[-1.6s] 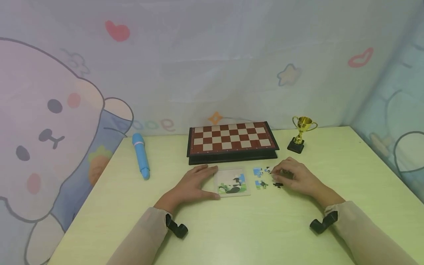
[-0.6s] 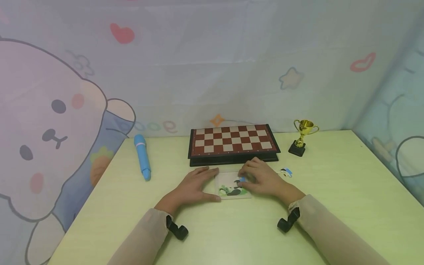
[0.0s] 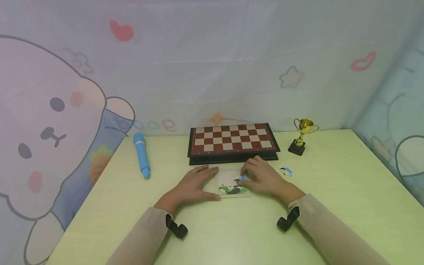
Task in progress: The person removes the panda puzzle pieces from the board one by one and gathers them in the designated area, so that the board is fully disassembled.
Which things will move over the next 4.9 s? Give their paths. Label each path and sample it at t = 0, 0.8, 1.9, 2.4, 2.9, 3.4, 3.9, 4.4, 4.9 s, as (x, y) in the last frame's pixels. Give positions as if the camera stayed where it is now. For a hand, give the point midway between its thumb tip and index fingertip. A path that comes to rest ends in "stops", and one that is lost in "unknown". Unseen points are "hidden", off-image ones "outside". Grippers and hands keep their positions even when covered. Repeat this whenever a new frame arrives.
blue and black panda puzzle piece: (240, 180) (241, 178) (241, 176) (269, 173) (291, 182) stops
right hand: (237, 177) (237, 176) (238, 171) (264, 170) (284, 174) (283, 177) (283, 176) (279, 169) (242, 172)

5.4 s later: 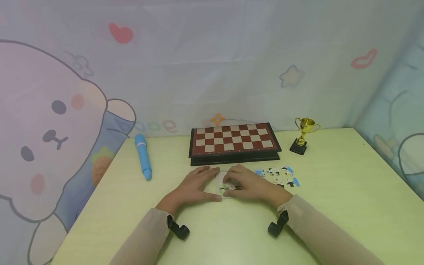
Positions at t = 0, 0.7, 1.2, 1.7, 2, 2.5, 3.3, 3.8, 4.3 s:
green and white corner puzzle piece: (225, 190) (225, 190) (225, 188) (226, 187) (228, 184) (246, 183) (266, 199) stops
right hand: (222, 186) (222, 186) (221, 183) (222, 180) (224, 177) (241, 177) (260, 193) stops

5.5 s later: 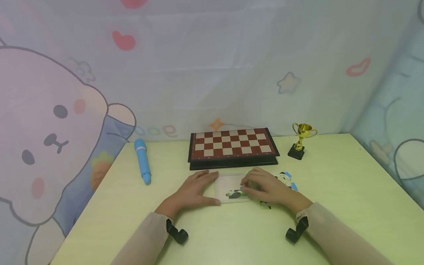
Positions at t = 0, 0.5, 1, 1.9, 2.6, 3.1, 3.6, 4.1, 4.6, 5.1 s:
black panda body puzzle piece: (234, 195) (234, 195) (234, 195) (234, 195) (235, 192) (236, 193) (236, 194) (236, 191) (237, 186) (256, 187)
right hand: (239, 185) (230, 191) (232, 192) (232, 189) (232, 185) (232, 187) (233, 187) (233, 185) (234, 181) (252, 181)

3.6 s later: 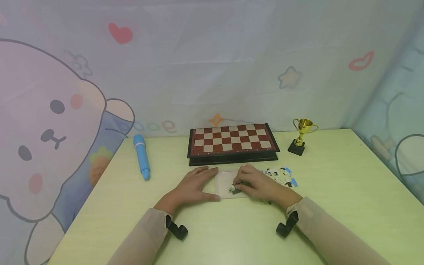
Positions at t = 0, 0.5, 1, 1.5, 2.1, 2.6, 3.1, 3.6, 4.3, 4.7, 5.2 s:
black panda body puzzle piece: (235, 190) (236, 187) (236, 182) (255, 183) (281, 199) stops
right hand: (233, 183) (233, 181) (233, 177) (252, 177) (275, 191) (274, 193) (274, 191) (262, 183) (242, 183) stops

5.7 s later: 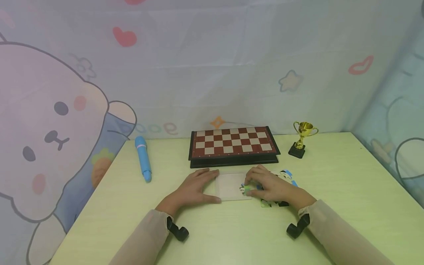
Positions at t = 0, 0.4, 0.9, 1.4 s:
green corner puzzle piece with blue spot: (246, 189) (246, 189) (249, 185) (285, 184)
right hand: (242, 186) (242, 185) (246, 182) (278, 182)

